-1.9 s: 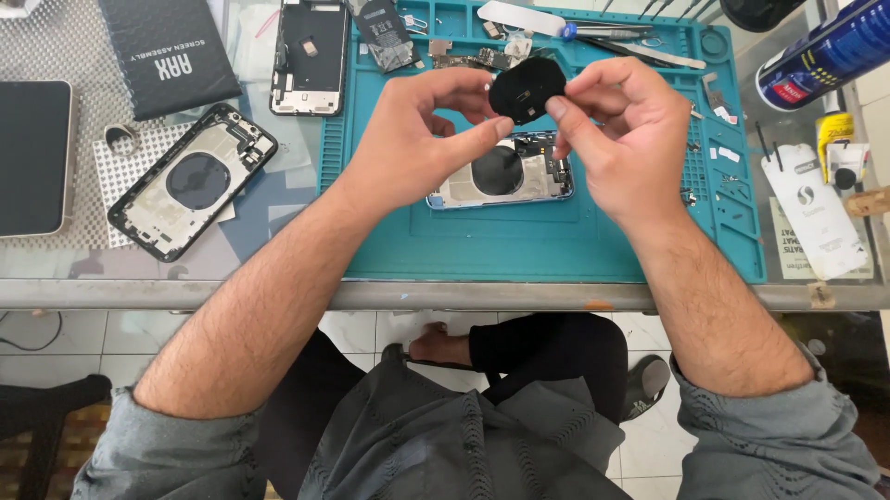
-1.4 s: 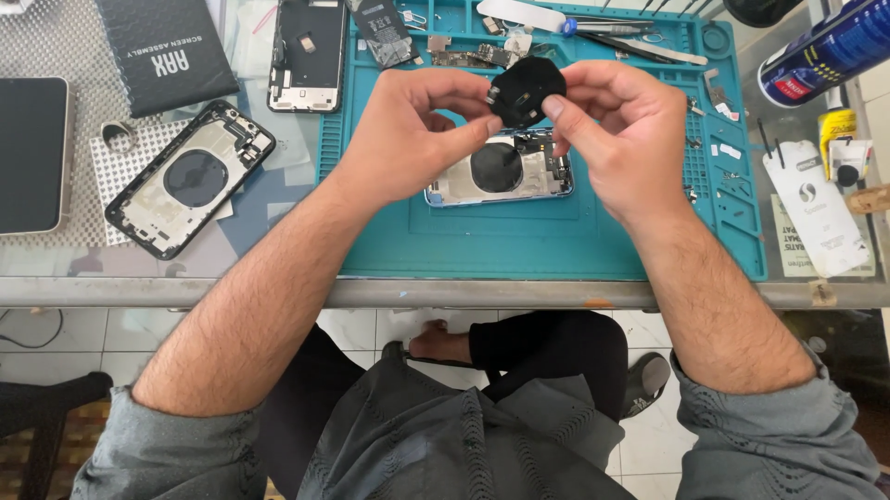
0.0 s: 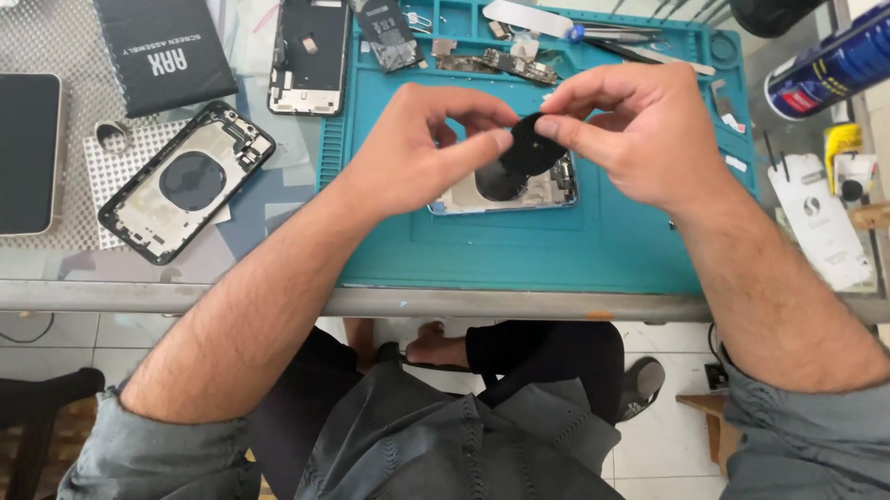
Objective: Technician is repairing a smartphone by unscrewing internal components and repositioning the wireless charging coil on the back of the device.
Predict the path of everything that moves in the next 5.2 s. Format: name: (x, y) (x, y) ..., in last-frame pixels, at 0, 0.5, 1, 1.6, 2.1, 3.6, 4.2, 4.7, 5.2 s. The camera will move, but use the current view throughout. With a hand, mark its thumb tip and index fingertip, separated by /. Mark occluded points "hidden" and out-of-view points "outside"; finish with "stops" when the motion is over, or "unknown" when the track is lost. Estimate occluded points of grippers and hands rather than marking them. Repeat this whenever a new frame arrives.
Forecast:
round black and copper wireless charging coil: (533, 144) (517, 126) (522, 110) (533, 98) (529, 102) (525, 86) (526, 99) (523, 101) (522, 113)
left hand: (505, 132)/(518, 130) (497, 117)/(496, 121) (490, 107)/(502, 124) (505, 150)/(511, 129) (505, 137)/(505, 145) (494, 107)/(501, 109) (488, 100)/(474, 100) (491, 96)/(493, 86) (488, 100)/(490, 108)
right hand: (540, 120)/(546, 112) (544, 115)/(542, 104) (545, 109)/(546, 90) (555, 100)/(554, 79) (553, 102)/(549, 82) (547, 94)/(551, 83) (549, 98)/(554, 89) (546, 103)/(553, 91) (540, 105)/(545, 107)

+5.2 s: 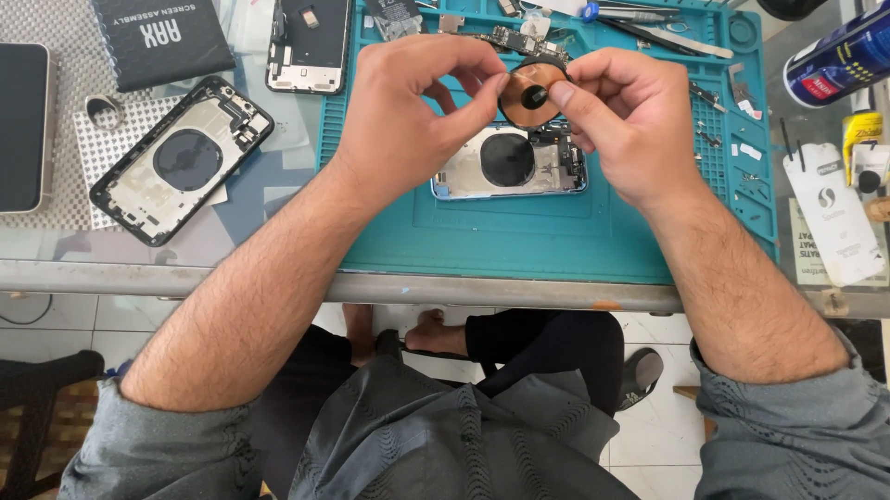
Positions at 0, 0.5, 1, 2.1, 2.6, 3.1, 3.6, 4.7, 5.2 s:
round black and copper wireless charging coil: (534, 94) (537, 96) (532, 93) (521, 114) (521, 119) (523, 118) (521, 122) (512, 122) (506, 119)
left hand: (500, 78)/(501, 87) (505, 88)/(502, 93) (511, 99)/(513, 95) (515, 104)/(516, 86) (514, 110)/(515, 87) (518, 111)/(516, 88) (518, 111)/(517, 89) (521, 113)/(522, 83) (527, 111)/(525, 71)
right hand: (552, 87)/(557, 89) (556, 86)/(564, 94) (548, 85)/(556, 77) (534, 93)/(526, 91) (526, 96)/(529, 81) (524, 97)/(533, 82) (528, 96)/(534, 98) (535, 95)/(534, 103) (537, 98)/(540, 106)

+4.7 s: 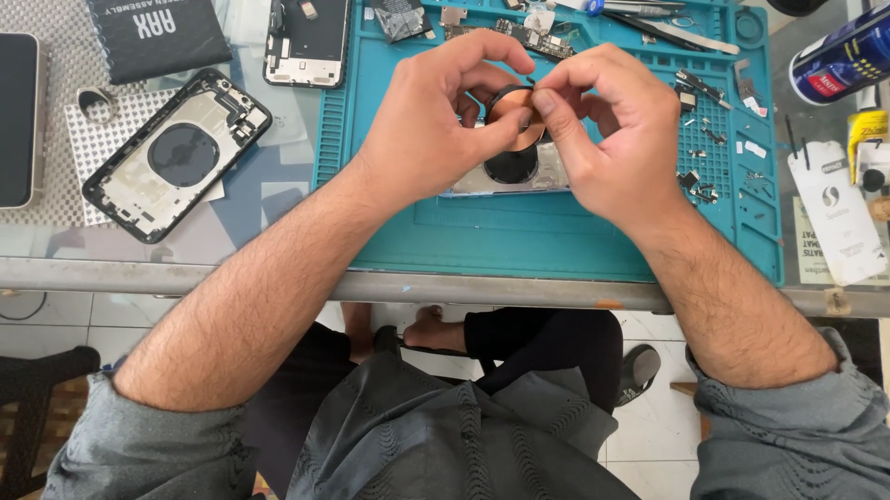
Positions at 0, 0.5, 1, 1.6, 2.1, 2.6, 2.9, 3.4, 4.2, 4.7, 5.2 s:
round black and copper wireless charging coil: (516, 118) (510, 114) (509, 113) (526, 102) (526, 95) (527, 92) (525, 91) (525, 88) (523, 108) (521, 114) (501, 96)
left hand: (526, 109)/(528, 77) (532, 106)/(531, 65) (528, 106)/(533, 65) (527, 92)/(524, 74) (524, 84)/(513, 70) (522, 81)/(512, 71) (523, 79)/(512, 70) (524, 86)/(512, 72) (518, 98)/(518, 79) (517, 106)/(507, 90) (496, 85)/(484, 69)
right hand: (540, 90)/(539, 98) (543, 93)/(545, 102) (548, 87)/(550, 99) (557, 73)/(557, 73) (557, 78)/(542, 68) (571, 77)/(585, 55) (562, 84)/(600, 45) (553, 79)/(569, 67) (673, 147)/(677, 137) outside outside

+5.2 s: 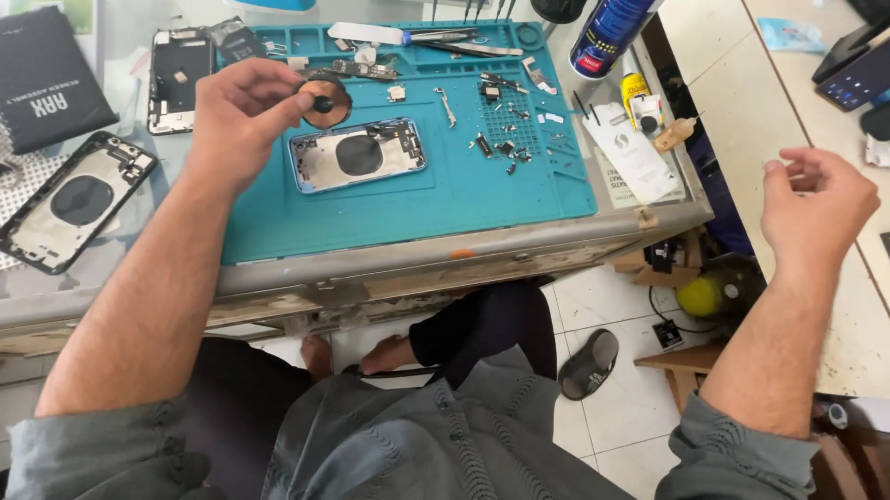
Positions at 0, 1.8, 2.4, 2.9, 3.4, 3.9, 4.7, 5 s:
left hand: (313, 94)/(303, 85) (320, 102)/(325, 92) (321, 97)/(327, 93) (314, 89)/(326, 89) (309, 86)/(308, 86) (308, 87)/(304, 95) (322, 96)/(324, 91) (318, 97)/(321, 94)

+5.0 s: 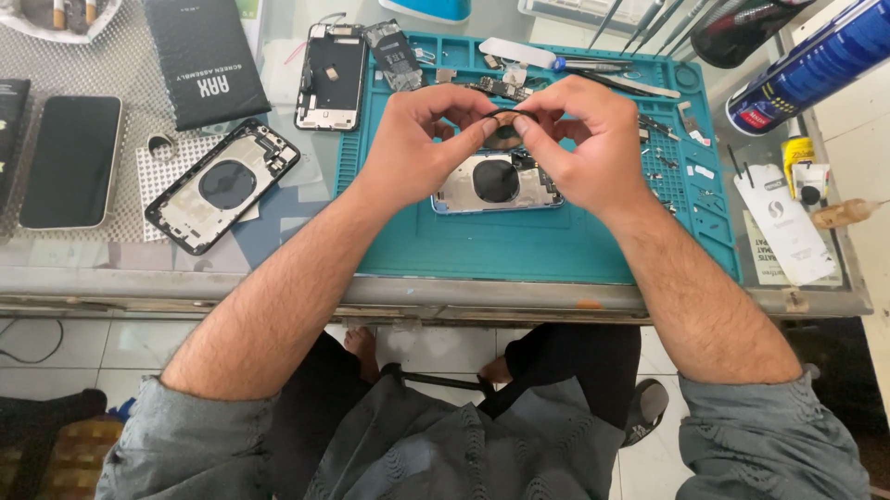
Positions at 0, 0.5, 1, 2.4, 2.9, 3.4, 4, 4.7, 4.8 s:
round black and copper wireless charging coil: (506, 131) (511, 117) (503, 123) (488, 166) (478, 155) (475, 151) (473, 148) (484, 168) (488, 172)
left hand: (493, 123)/(495, 120) (481, 103)/(493, 110) (483, 127)/(483, 94) (473, 161)/(474, 145) (464, 150)/(465, 133) (463, 147)/(462, 130) (459, 141)/(460, 125) (471, 163)/(468, 155) (474, 166)/(471, 159)
right hand: (517, 120)/(515, 115) (529, 142)/(528, 132) (548, 152)/(550, 147) (546, 153)/(531, 158) (539, 213)/(517, 205) (532, 205)/(507, 199) (513, 223)/(484, 198) (564, 128)/(552, 121) (559, 131)/(545, 122)

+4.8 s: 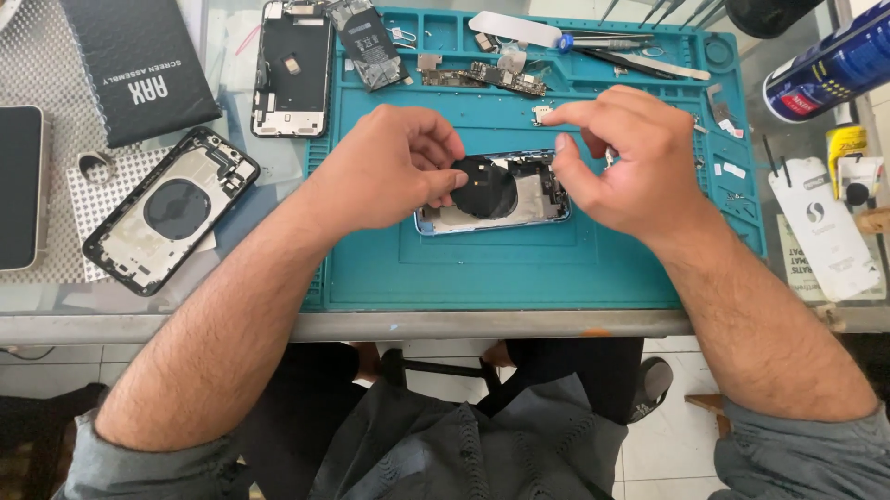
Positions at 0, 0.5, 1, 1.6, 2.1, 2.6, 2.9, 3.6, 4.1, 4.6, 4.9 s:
left hand: (461, 180)/(457, 170) (477, 186)/(473, 174) (486, 198)/(482, 176) (485, 223)/(489, 166) (482, 221)/(484, 169) (479, 220)/(481, 167) (476, 219)/(479, 167) (476, 224)/(479, 175) (476, 223)/(479, 183) (476, 223)/(479, 190) (474, 219)/(478, 194)
right hand: (563, 135)/(546, 125) (554, 137)/(539, 128) (555, 144)/(539, 142) (549, 191)/(525, 189) (551, 190)/(526, 187) (551, 197)/(519, 188) (548, 198)/(514, 189) (551, 200)/(518, 194) (551, 201)/(519, 192) (541, 211)/(516, 206) (543, 211)/(516, 207)

